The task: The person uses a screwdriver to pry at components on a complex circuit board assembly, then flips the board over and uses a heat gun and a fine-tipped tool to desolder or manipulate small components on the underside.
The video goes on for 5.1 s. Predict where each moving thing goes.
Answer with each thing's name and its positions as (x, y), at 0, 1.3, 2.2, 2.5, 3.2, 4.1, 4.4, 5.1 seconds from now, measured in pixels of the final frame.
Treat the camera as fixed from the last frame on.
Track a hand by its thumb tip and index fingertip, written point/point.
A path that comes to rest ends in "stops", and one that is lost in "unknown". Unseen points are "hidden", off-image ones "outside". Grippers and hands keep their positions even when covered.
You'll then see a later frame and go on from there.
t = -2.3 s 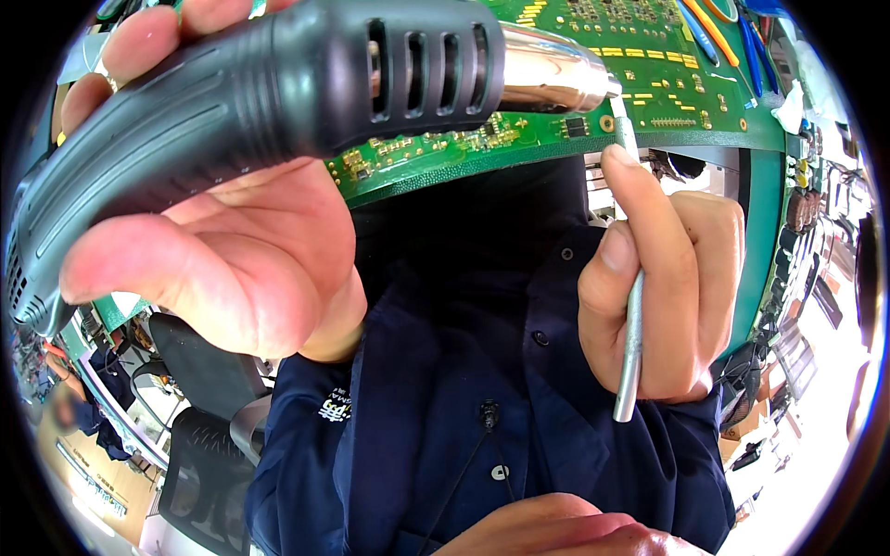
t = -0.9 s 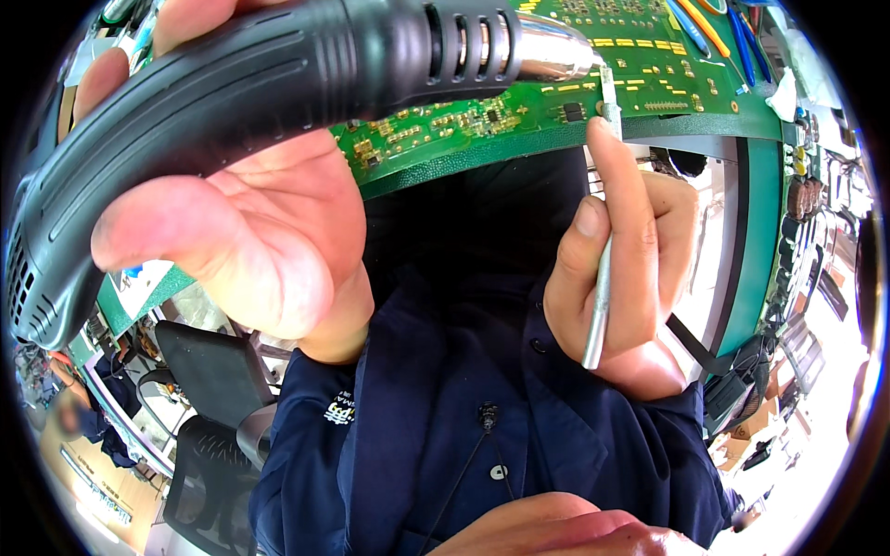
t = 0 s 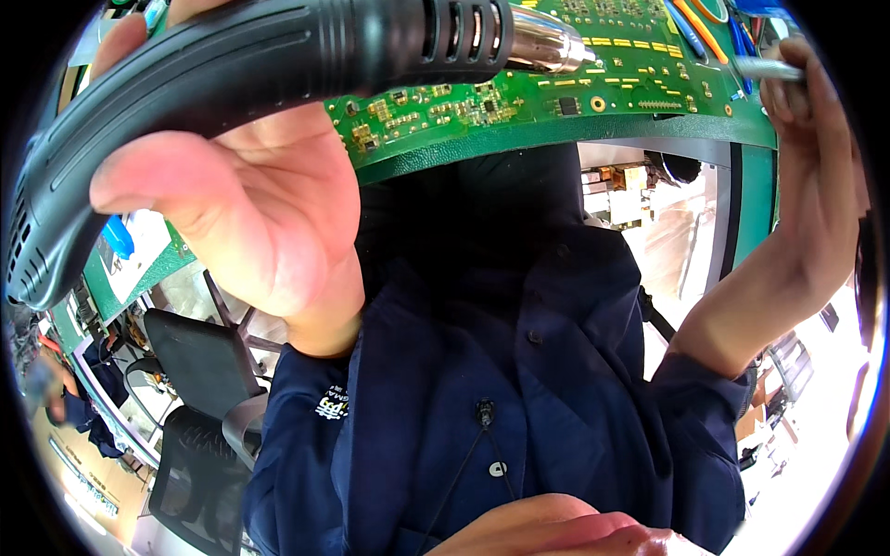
black heat gun: (264, 58) (255, 82) (255, 84) (267, 86) hidden hidden hidden hidden
silver precision knife: (772, 69) outside (668, 15) (703, 39) (633, 208) (726, 80) (718, 74) (713, 65)
left hand: (84, 245)/(105, 60) (82, 292)/(98, 93) (87, 287)/(102, 84) (86, 291)/(95, 91) unknown
right hand: (744, 86)/(716, 34) (674, 19)/(642, 8) (678, 27)/(648, 18) (723, 30)/(685, 5) (597, 173)/(601, 144) (745, 66)/(709, 41) (710, 44)/(682, 31) (720, 43)/(689, 32)

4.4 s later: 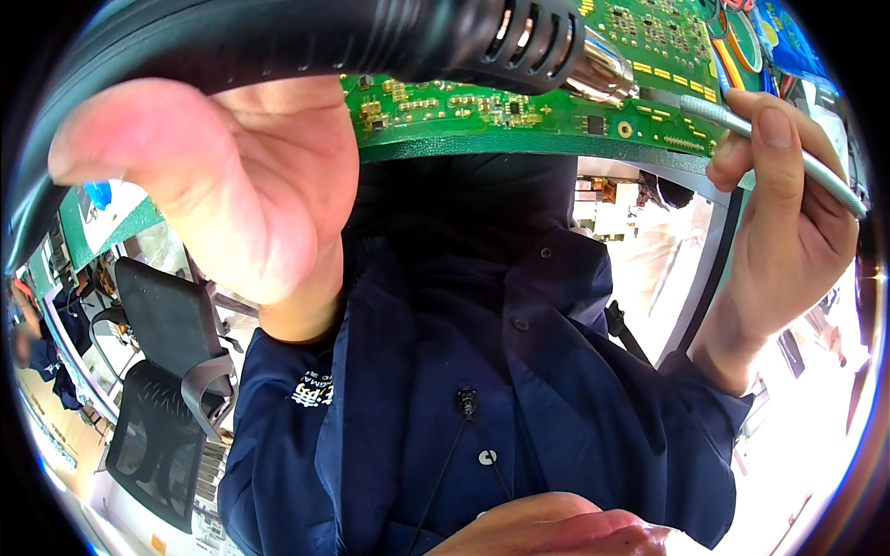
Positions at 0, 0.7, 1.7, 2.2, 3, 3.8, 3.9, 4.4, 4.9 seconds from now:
black heat gun: hidden hidden hidden hidden (290, 33) (278, 35) (276, 36) (276, 51) (276, 43)
silver precision knife: (751, 131) (746, 118) (726, 56) (691, 241) (657, 229) (667, 219) (676, 213) (682, 235) (676, 209)
right hand: (753, 103)/(725, 79) (759, 102)/(729, 80) (724, 38)/(698, 19) (665, 211)/(678, 170) (639, 190)/(647, 151) (649, 186)/(657, 147) (659, 187)/(668, 147) (653, 201)/(664, 159) (650, 189)/(661, 151)

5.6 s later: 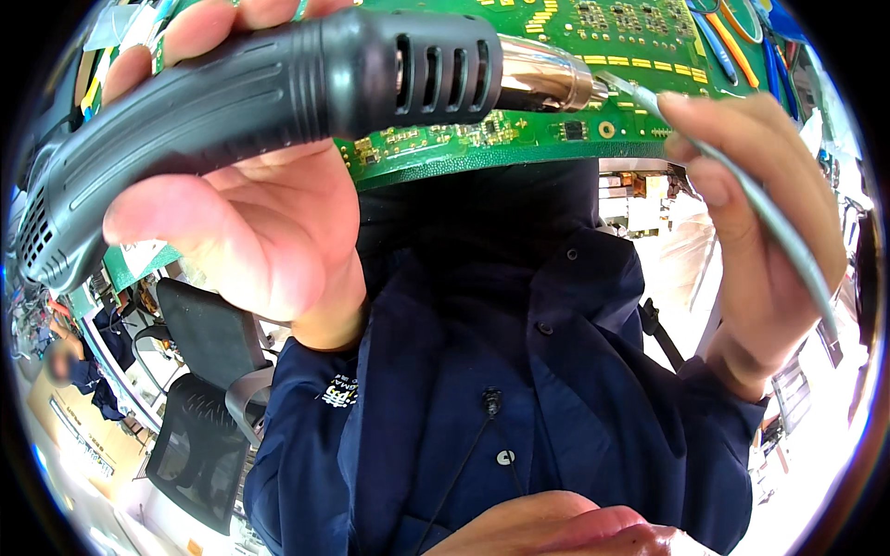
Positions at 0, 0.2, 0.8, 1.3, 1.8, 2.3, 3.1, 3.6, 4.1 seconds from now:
black heat gun: (271, 90) (269, 85) (262, 82) (264, 78) (264, 80) (266, 81) (270, 94) (266, 102) (260, 109)
silver precision knife: (744, 183) (766, 85) (586, 7) (589, 6) (587, 9) (596, 7) (725, 188) (707, 204) (681, 212)
left hand: (100, 268)/(115, 86) (111, 250)/(129, 76) (112, 218)/(134, 63) (112, 212)/(137, 60) (109, 218)/(134, 59) (110, 225)/(134, 64) (113, 275)/(122, 84) (100, 303)/(105, 109) (103, 317)/(95, 133)
right hand: (701, 160)/(679, 102) (685, 81)/(660, 55) outside outside outside outside (705, 180)/(687, 141) (684, 189)/(668, 153) (665, 185)/(656, 152)

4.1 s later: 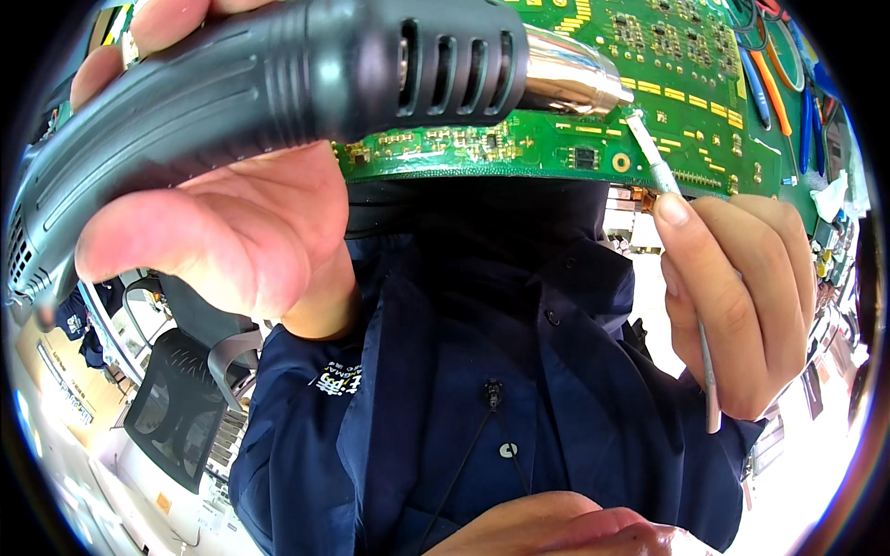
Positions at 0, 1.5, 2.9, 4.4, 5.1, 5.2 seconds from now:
black heat gun: (257, 83) (259, 77) (273, 73) (280, 100) (284, 70) (285, 69)
silver precision knife: (691, 264) (730, 248) (813, 224) (730, 250) (781, 139) (782, 139)
left hand: (81, 295)/(83, 104) (87, 301)/(81, 106) (107, 302)/(93, 74) (117, 343)/(94, 80) (119, 293)/(89, 67) (119, 293)/(89, 68)
right hand: (680, 230)/(681, 199) (692, 241)/(702, 196) (816, 265)/(818, 187) (739, 278)/(742, 237) (813, 167)/(788, 130) (812, 165)/(787, 128)

